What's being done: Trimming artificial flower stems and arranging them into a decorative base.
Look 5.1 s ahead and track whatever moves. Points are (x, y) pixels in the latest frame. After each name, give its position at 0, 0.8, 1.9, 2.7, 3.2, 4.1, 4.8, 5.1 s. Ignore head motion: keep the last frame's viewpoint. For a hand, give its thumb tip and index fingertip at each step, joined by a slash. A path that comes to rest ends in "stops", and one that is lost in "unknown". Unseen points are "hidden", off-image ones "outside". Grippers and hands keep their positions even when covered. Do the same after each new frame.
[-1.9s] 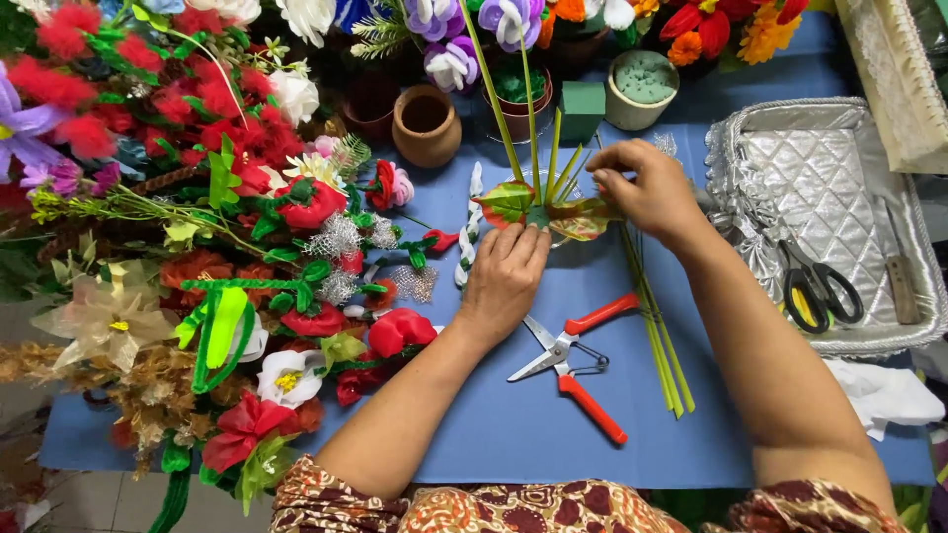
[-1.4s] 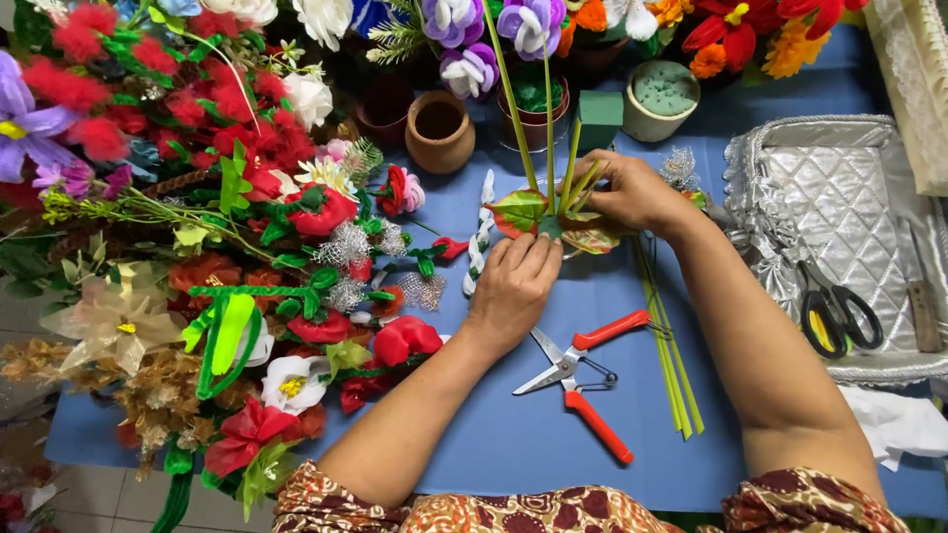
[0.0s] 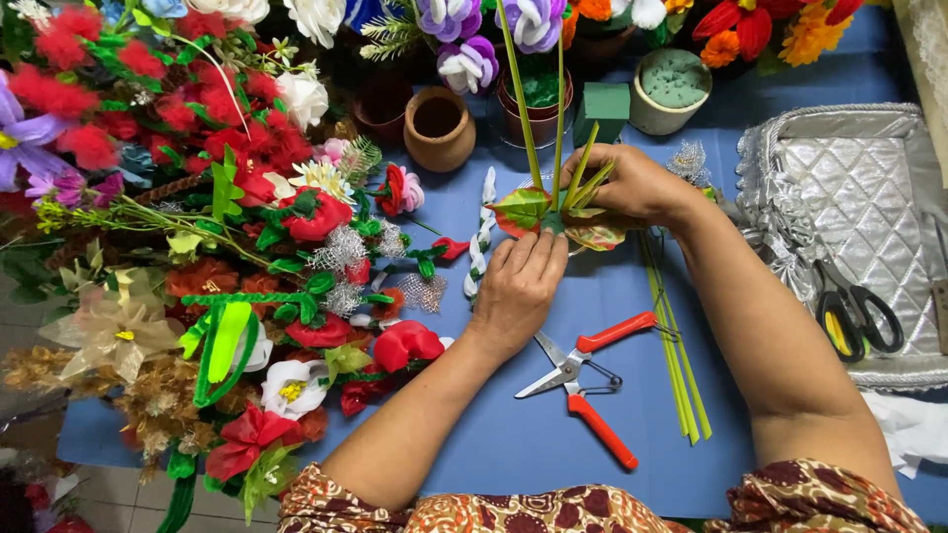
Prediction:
right hand: (563, 206)/(561, 187) (561, 205)/(557, 185) (571, 198)/(566, 179) (572, 198)/(565, 179) (571, 200)/(565, 179) (606, 169)/(598, 156) (589, 394)/(593, 317) (581, 412)/(588, 331)

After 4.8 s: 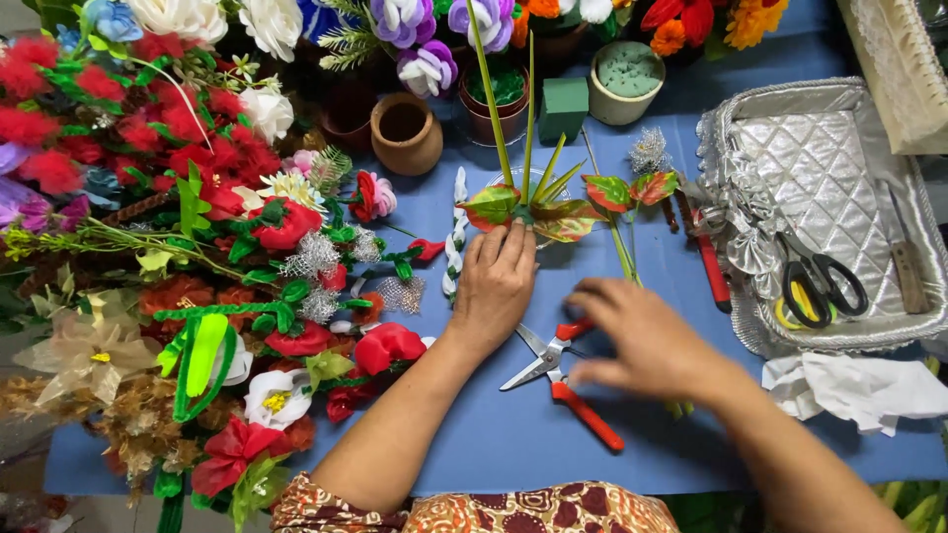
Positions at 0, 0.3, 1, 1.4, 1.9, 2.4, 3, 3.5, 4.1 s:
red-handled pruning shears: (555, 360) (562, 358) (684, 315) (708, 295) (677, 265) (673, 263) (671, 267) (680, 266) (664, 239)
left hand: (535, 264)/(529, 232) (531, 257)/(530, 229) (525, 249)/(526, 232) (525, 246)/(528, 231) (514, 250)/(525, 231) (517, 248)/(524, 233) (531, 254)/(526, 232) (518, 249)/(526, 230) (522, 246)/(525, 231)
right hand: (571, 379)/(569, 304) (566, 399)/(566, 319) (688, 341)/(683, 298) (694, 306)/(698, 332) (659, 274)/(675, 300) (653, 267)/(677, 298) (655, 284)/(670, 303) (666, 286)/(704, 267) (667, 263)/(700, 242)

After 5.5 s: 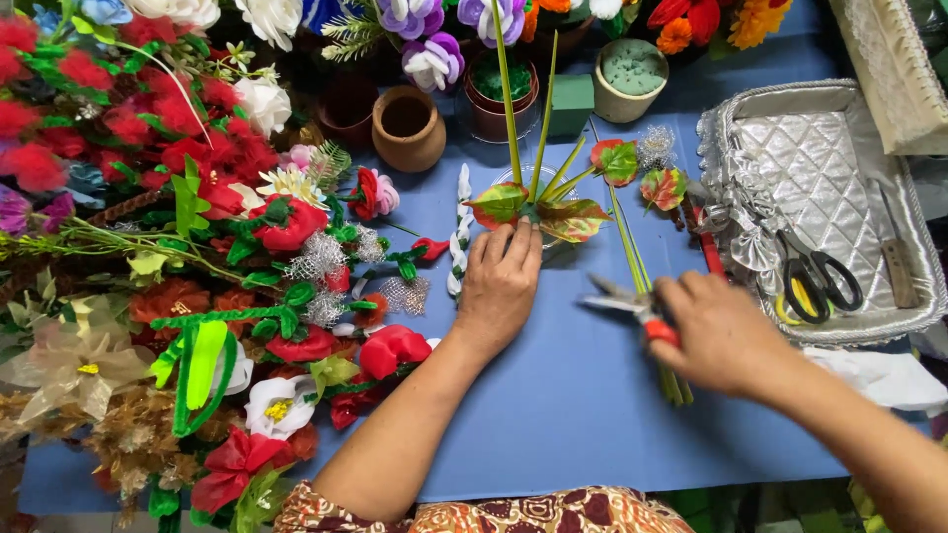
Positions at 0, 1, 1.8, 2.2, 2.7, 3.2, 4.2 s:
red-handled pruning shears: (646, 309) (613, 340) stops
red-green artificial leaf: (664, 188) (667, 182) (630, 194) (574, 254) (548, 289) (542, 297) (540, 197)
right hand: (648, 337)/(659, 302) (656, 222)/(648, 187) (637, 224)/(658, 177) (597, 272)/(594, 242) (555, 314)/(551, 268) (545, 304)/(542, 277) (551, 211)/(560, 207)

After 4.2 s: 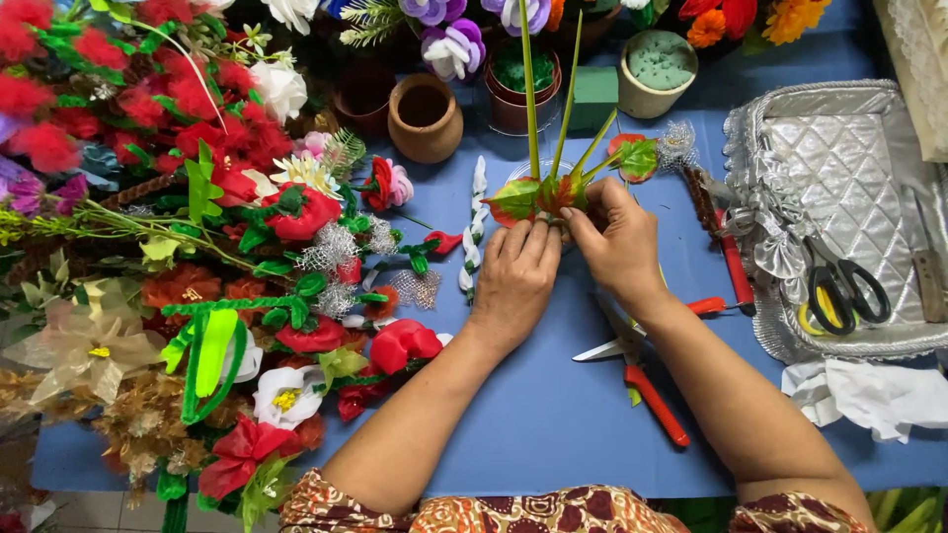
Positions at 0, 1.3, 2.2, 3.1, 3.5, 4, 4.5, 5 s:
right hand: (570, 209)/(580, 205) (569, 203)/(580, 201) (560, 200)/(589, 223) (554, 202)/(582, 219) (555, 207)/(582, 221) (559, 202)/(587, 218) (562, 197)/(586, 206) (651, 152)/(654, 148)

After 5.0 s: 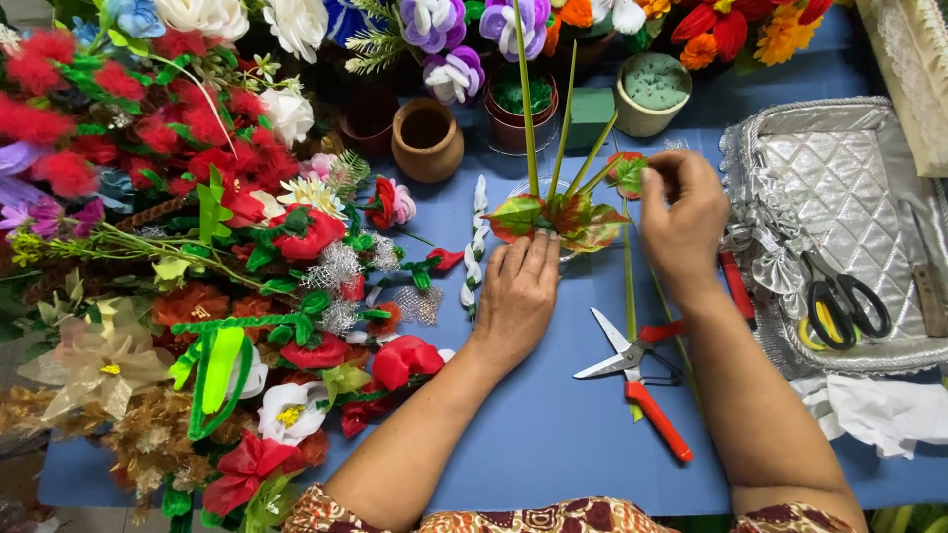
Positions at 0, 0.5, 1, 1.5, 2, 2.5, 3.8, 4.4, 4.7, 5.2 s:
right hand: (646, 171)/(649, 167) (629, 193)/(636, 168) (644, 192)/(646, 168) (636, 197)/(645, 154) (638, 198)/(640, 161) (651, 194)/(645, 161) (570, 260)/(562, 246) stops

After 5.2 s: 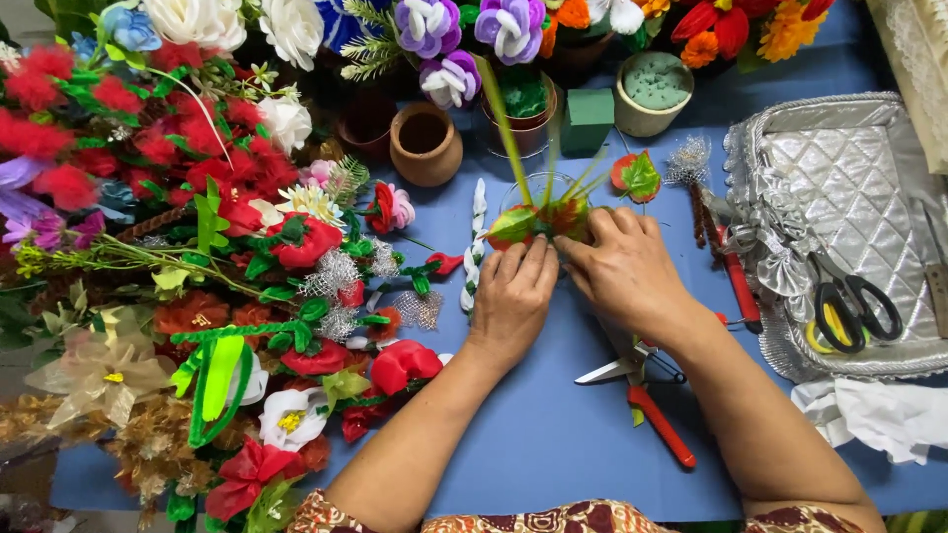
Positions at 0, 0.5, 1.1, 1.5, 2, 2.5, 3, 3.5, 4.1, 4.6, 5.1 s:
red-green artificial leaf: (635, 176) (635, 176) (635, 176) (634, 176) (631, 173) (624, 169) (622, 162) (622, 166) (634, 193) (545, 214) (534, 218)
right hand: (570, 269)/(565, 246) (571, 264)/(562, 247) (582, 262)/(574, 246) (621, 200)/(656, 181) (634, 202)/(658, 163) (642, 178)/(658, 152) (624, 182)/(641, 170) (619, 175)/(645, 150) (638, 206)/(626, 203) (563, 224)/(560, 212) (552, 221)/(553, 208)

